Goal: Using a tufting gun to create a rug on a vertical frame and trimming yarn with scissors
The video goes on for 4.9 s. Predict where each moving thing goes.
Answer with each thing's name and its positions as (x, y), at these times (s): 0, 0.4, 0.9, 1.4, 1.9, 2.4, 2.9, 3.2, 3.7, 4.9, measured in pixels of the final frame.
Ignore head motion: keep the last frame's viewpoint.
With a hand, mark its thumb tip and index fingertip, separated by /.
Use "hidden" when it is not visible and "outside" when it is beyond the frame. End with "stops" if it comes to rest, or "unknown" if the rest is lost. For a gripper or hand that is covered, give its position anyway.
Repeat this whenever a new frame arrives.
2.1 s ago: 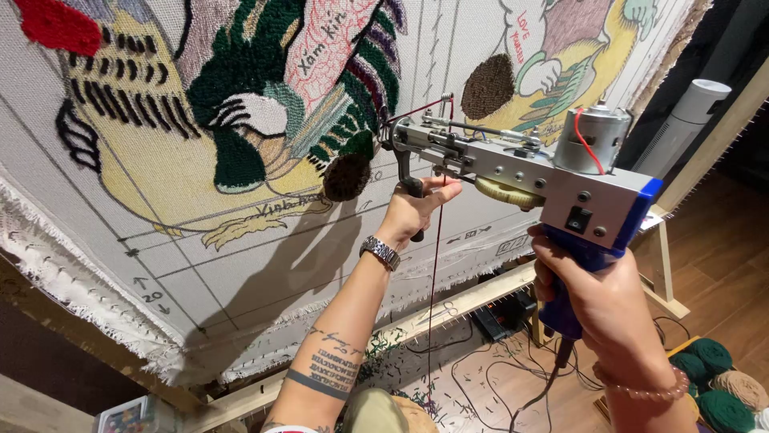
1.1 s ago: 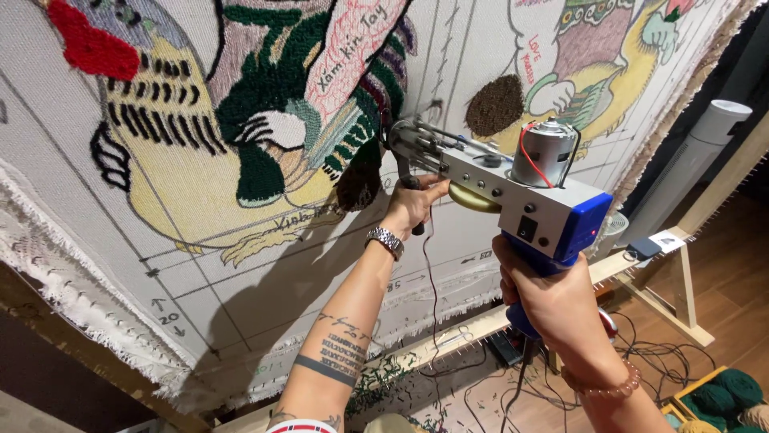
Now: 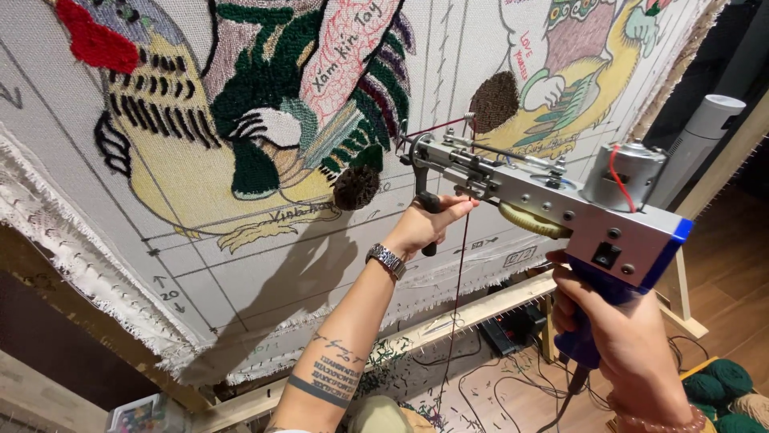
silver and blue tufting gun: (562, 214) (540, 205) (493, 189) (478, 183) (500, 177) (571, 208) (564, 212) (550, 212) (517, 197) (539, 200)
maroon yarn strand: (461, 259) (448, 255) (421, 241) (414, 234) (428, 228) (461, 257) (457, 263) (451, 266) (435, 250) (443, 249)
left hand: (470, 207)/(475, 205) (459, 204)/(456, 212) (442, 184)/(431, 186) (431, 174)/(428, 175) (445, 173)/(440, 176) (475, 204)/(481, 203) (479, 212)/(479, 214) (469, 215)/(473, 213) (457, 194)/(444, 201) (463, 193)/(467, 195)
right hand: (559, 277)/(551, 258) (532, 265)/(524, 252) (487, 242)/(482, 227) (473, 239)/(470, 221) (487, 228)/(482, 213) (569, 268)/(556, 249) (564, 276)/(551, 259) (547, 271)/(539, 255) (509, 255)/(507, 240) (532, 256)/(525, 241)

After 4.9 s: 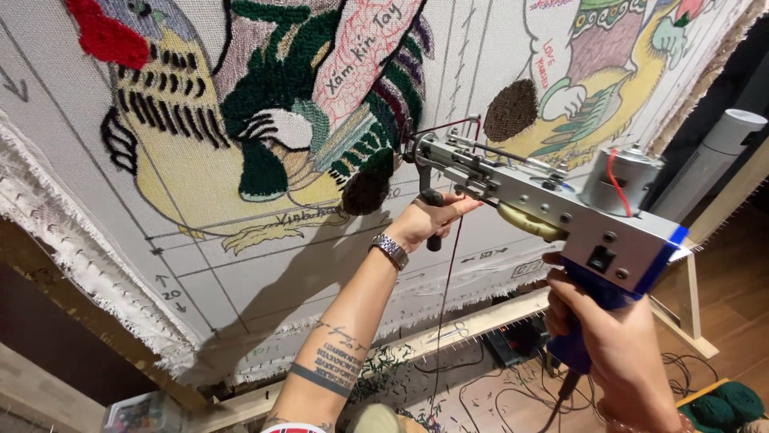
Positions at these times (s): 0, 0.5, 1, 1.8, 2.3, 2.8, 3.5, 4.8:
silver and blue tufting gun: (559, 216) (591, 236) (558, 228) (488, 198) (513, 195) (591, 238) (563, 234) (524, 199)
maroon yarn strand: (452, 262) (479, 277) (463, 277) (425, 246) (458, 235) (483, 275) (461, 280) (479, 252)
left hand: (476, 204)/(480, 206) (493, 216)/(465, 225) (481, 221)/(480, 220) (444, 190)/(436, 194) (456, 185)/(462, 183) (499, 219)/(494, 221) (486, 225)/(481, 225) (466, 194)/(462, 200)
right hand: (551, 278)/(543, 261) (583, 303)/(582, 297) (555, 291)/(547, 277) (480, 255)/(478, 248) (496, 248)/(497, 244) (577, 305)/(583, 307) (557, 297)/(548, 284) (513, 254)/(508, 242)

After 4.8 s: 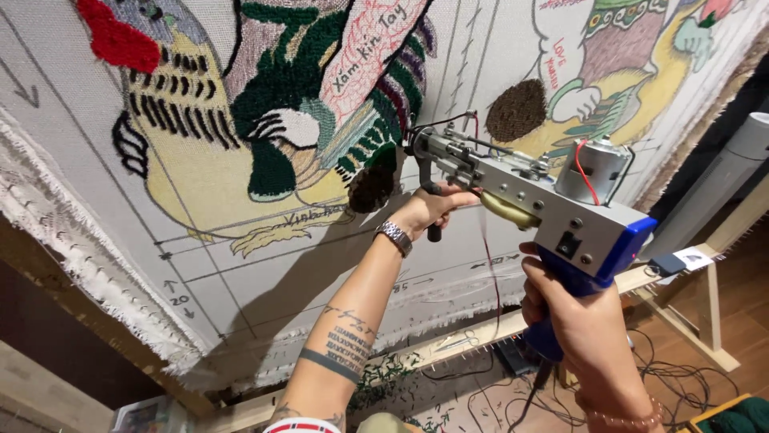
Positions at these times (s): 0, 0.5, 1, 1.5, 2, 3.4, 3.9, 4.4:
silver and blue tufting gun: (538, 204) (635, 254) (599, 251) (563, 233) (515, 200) (637, 259) (607, 265) (646, 282)
maroon yarn strand: (490, 259) (498, 294) (494, 296) (476, 285) (457, 257) (529, 297) (500, 303) (551, 313)
left hand: (477, 199)/(472, 204) (528, 232)/(522, 239) (506, 238)/(504, 239) (493, 223)/(487, 225) (461, 199)/(447, 199) (524, 241)/(528, 238) (513, 251)/(507, 248) (426, 169)/(418, 163)
right hand: (527, 263)/(522, 250) (627, 331)/(635, 327) (597, 326)/(584, 310) (560, 303)/(550, 286) (511, 264)/(509, 255) (622, 335)/(641, 346) (598, 340)/(605, 339) (629, 347)/(625, 339)

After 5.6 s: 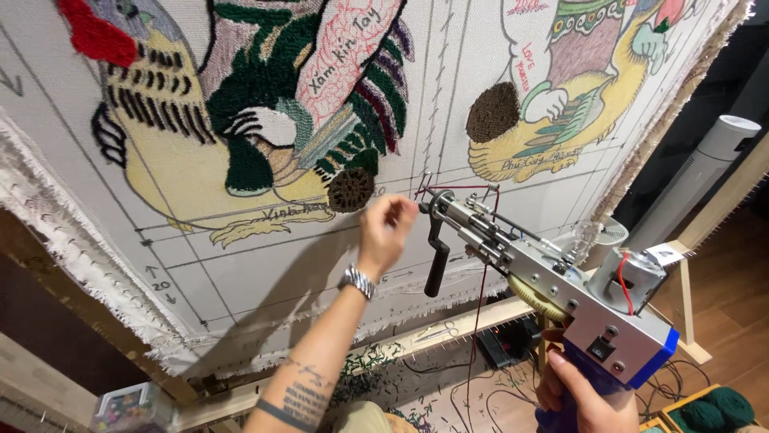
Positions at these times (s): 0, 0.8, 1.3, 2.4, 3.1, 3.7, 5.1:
silver and blue tufting gun: (562, 295) (479, 357) (411, 349) (475, 368) (572, 361) (546, 327) (555, 250)
maroon yarn strand: (479, 301) (401, 379) (319, 320) (363, 327) (457, 313) (470, 375) (468, 305)
left hand: (414, 207)/(415, 208) (390, 354)/(385, 371) (351, 368)/(353, 380) (412, 376)/(414, 384) (501, 379)/(497, 376) (474, 337)/(463, 333) (471, 239)/(461, 234)
right hand: (554, 351)/(541, 335) (496, 413)/(498, 408) (428, 379)/(439, 377) (497, 414)/(518, 429) (598, 408)/(615, 432) (569, 378)/(575, 385) (548, 318)/(554, 336)

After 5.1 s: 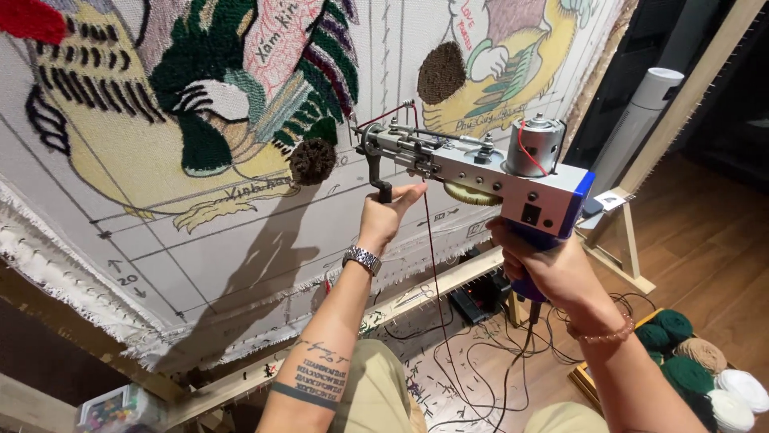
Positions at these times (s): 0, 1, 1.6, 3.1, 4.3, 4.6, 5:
silver and blue tufting gun: (499, 180) (473, 165) (451, 150) (426, 144) (430, 128) (467, 132) (510, 150)
maroon yarn strand: (431, 247) (420, 231) (411, 214) (379, 83) (423, 167) (434, 185) (458, 211)
left hand: (428, 186)/(419, 184) (413, 172)/(407, 176) (400, 156)/(393, 160) (376, 139)/(382, 145) (382, 127)/(382, 132) (407, 148)/(411, 136) (437, 171)/(445, 169)
right hand: (494, 234)/(500, 249) (463, 221)/(470, 225) (439, 197)/(439, 201) (411, 187)/(422, 189) (422, 168)/(422, 188) (466, 188)/(457, 170) (509, 200)/(501, 188)

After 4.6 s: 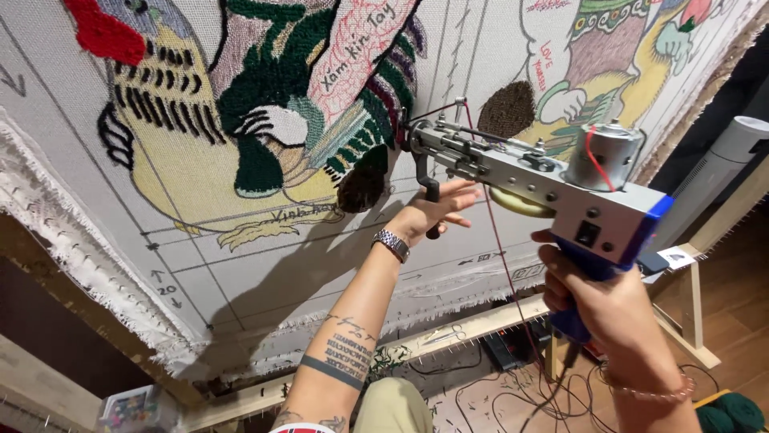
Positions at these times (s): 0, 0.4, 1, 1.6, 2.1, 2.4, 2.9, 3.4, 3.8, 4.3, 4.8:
silver and blue tufting gun: (550, 192) (604, 222) (641, 244) (617, 270) (636, 303) (574, 283) (574, 314) (557, 307) (548, 292) (566, 278) (571, 275)
maroon yarn strand: (497, 241) (525, 275) (533, 289) (520, 312) (521, 352) (536, 339) (543, 334) (514, 328) (499, 339) (464, 344) (471, 337)
left hand: (473, 198)/(476, 182) (506, 228)/(513, 225) (530, 242)/(531, 239) (521, 260)/(525, 260) (532, 273)/(533, 276) (505, 267)/(505, 272) (519, 300)/(512, 306) (498, 296)/(499, 302) (488, 287)/(488, 290) (477, 283)/(481, 283) (484, 282)/(485, 282)
right hand: (548, 263)/(537, 238) (607, 291)/(594, 270) (647, 314)/(629, 286) (653, 343)/(639, 331) (513, 392)/(513, 391) outside outside unknown

